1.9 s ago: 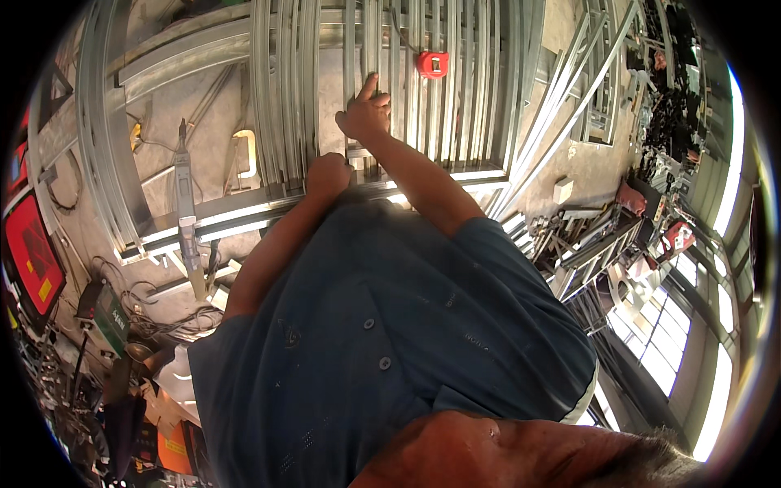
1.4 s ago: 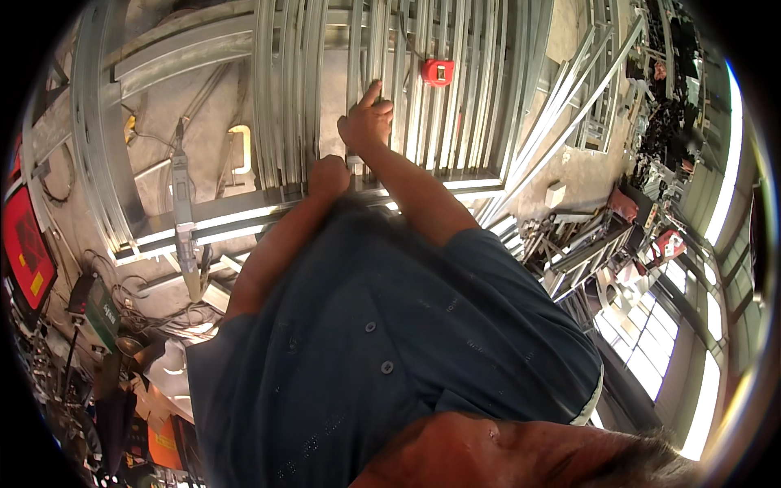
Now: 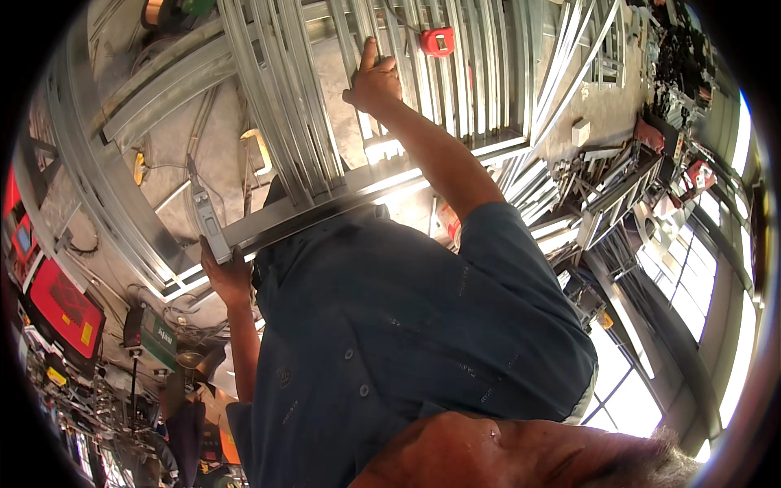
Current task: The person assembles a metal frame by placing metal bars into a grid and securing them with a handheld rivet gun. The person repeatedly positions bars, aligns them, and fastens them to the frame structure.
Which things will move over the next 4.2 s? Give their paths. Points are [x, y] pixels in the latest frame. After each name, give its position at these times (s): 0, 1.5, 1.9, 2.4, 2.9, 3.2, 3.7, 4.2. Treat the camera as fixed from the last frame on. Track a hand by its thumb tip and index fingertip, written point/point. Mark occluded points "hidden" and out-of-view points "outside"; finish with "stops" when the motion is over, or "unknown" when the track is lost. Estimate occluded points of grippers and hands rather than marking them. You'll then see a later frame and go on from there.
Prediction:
silver handheld welding gun: [209, 222] [305, 165] [320, 157] stops
left hand: [234, 251]/[200, 238] [301, 199]/[301, 177] [319, 187]/[319, 172] stops
right hand: [345, 96]/[377, 42] [352, 122]/[374, 61] stops

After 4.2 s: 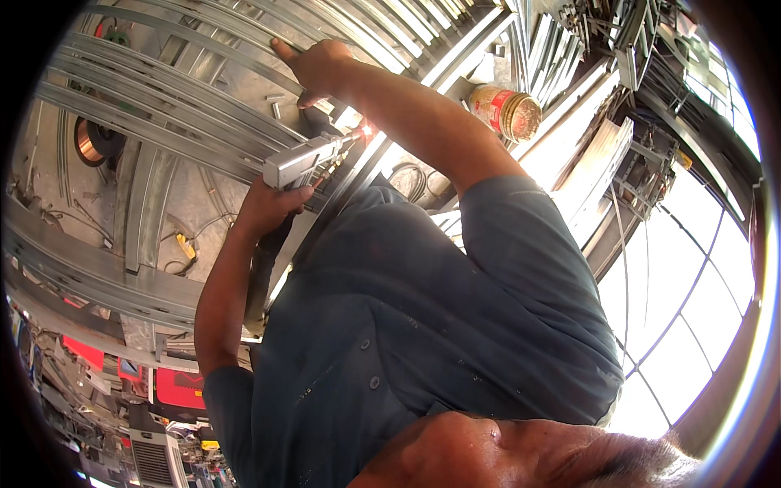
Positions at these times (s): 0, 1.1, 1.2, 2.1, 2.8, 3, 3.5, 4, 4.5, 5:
silver handheld welding gun: [304, 159] [237, 261] [237, 260] [231, 260] stops
short metal spacer block: [339, 111] [339, 111] [339, 111] [342, 122] [332, 114] [352, 137] [328, 142] stops
left hand: [309, 192]/[307, 170] [258, 271]/[230, 264] [257, 270]/[229, 265] [254, 271]/[239, 286] [250, 270]/[240, 285] [252, 269]/[241, 284] [250, 270]/[241, 283] [251, 270]/[239, 285] [269, 278]/[244, 300] [271, 280]/[252, 301]
right hand: [304, 108]/[278, 44] [305, 108]/[281, 41] [305, 107]/[281, 41] [348, 102]/[345, 89] [350, 91]/[348, 86] [368, 98]/[361, 88] [341, 108]/[335, 102] [336, 112]/[331, 108] stops

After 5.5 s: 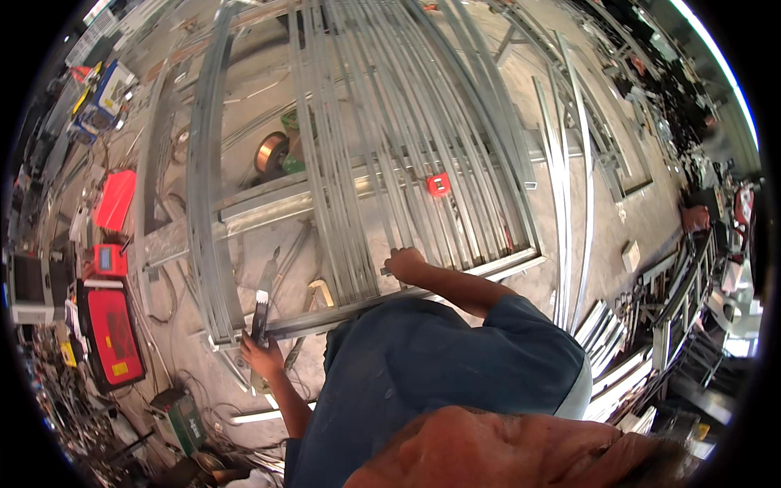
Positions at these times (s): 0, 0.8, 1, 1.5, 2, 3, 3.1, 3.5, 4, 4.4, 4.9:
long square steel bar: [340, 152] [340, 152] [348, 184] [348, 189] [359, 186] [352, 164] [352, 164] [361, 188] [368, 207] stops
left hand: [268, 338]/[241, 330] [356, 286]/[348, 270] [369, 283]/[361, 268] [373, 287]/[366, 277] [380, 286]/[374, 273] [381, 281]/[373, 268] [382, 280]/[374, 268] [383, 284]/[375, 270] [381, 285]/[374, 270] [380, 286]/[372, 270] [381, 294]/[380, 287]
right hand: [395, 270]/[396, 268] [391, 274]/[393, 270] [398, 273]/[398, 270] [402, 273]/[401, 270] [402, 276]/[402, 274] [400, 274]/[402, 271] [400, 274]/[402, 271] [401, 274]/[404, 272] [405, 274]/[405, 271] [401, 270]/[399, 267] [373, 246]/[391, 212]

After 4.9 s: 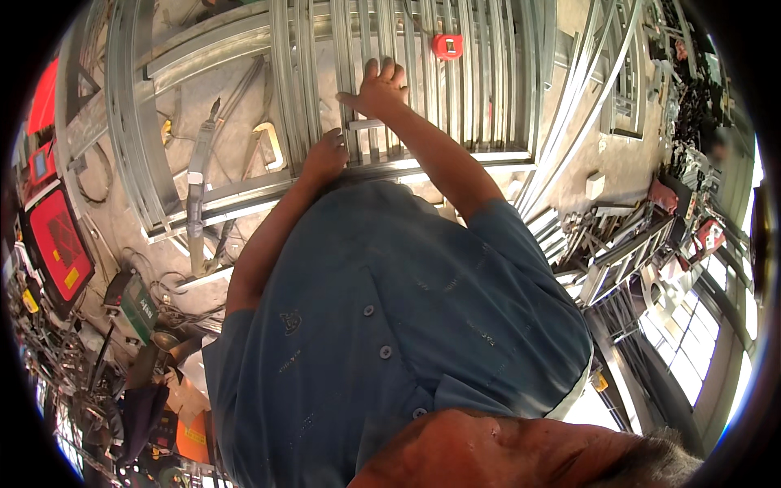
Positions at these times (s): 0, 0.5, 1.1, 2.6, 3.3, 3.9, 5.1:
silver handheld welding gun: [198, 166] [198, 166] [222, 158] [236, 164] [302, 138] [310, 138] hidden
left hand: [343, 158]/[342, 148] [227, 200]/[213, 180] [221, 181]/[209, 155] [220, 202]/[233, 166] [279, 162]/[291, 158] [289, 161]/[302, 158] unknown

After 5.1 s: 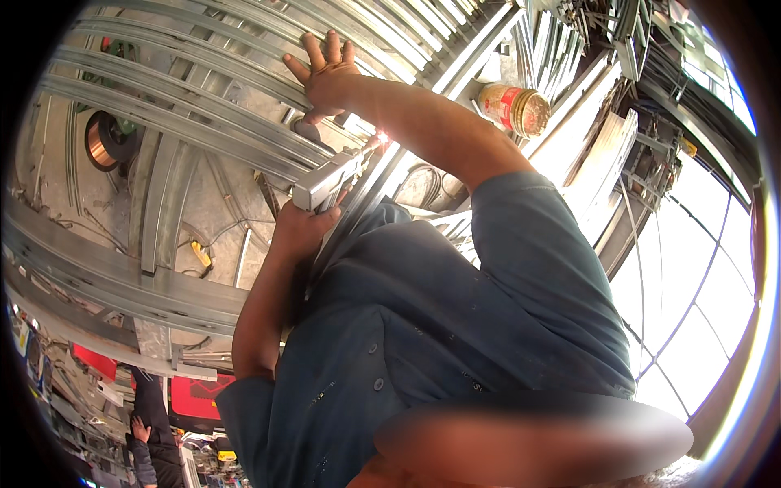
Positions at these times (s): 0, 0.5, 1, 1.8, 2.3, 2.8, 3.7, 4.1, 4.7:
silver handheld welding gun: hidden [328, 178] [328, 179] [311, 188] [315, 196] stops

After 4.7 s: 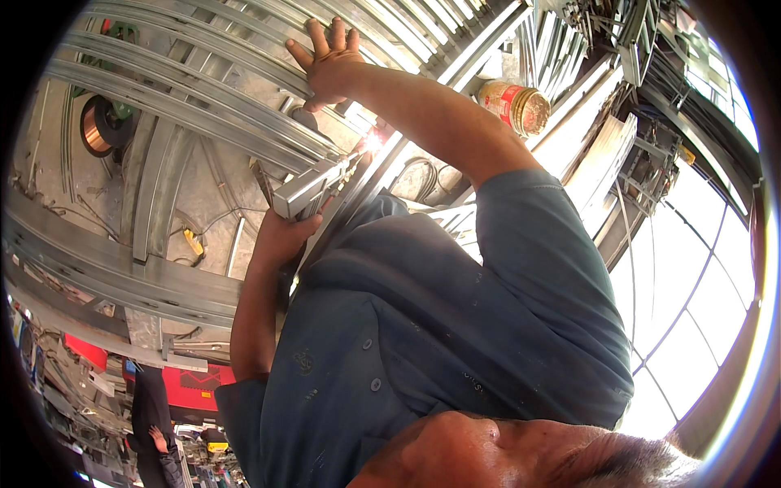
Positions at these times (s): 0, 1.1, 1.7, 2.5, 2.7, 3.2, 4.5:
silver handheld welding gun: [311, 185] [285, 229] [244, 275] [256, 279] stops
left hand: [316, 217]/[315, 204] [298, 264]/[287, 245] [269, 267]/[238, 268] [279, 271]/[261, 299] [276, 271]/[259, 302] [260, 269]/[244, 301] [313, 270]/[301, 303]

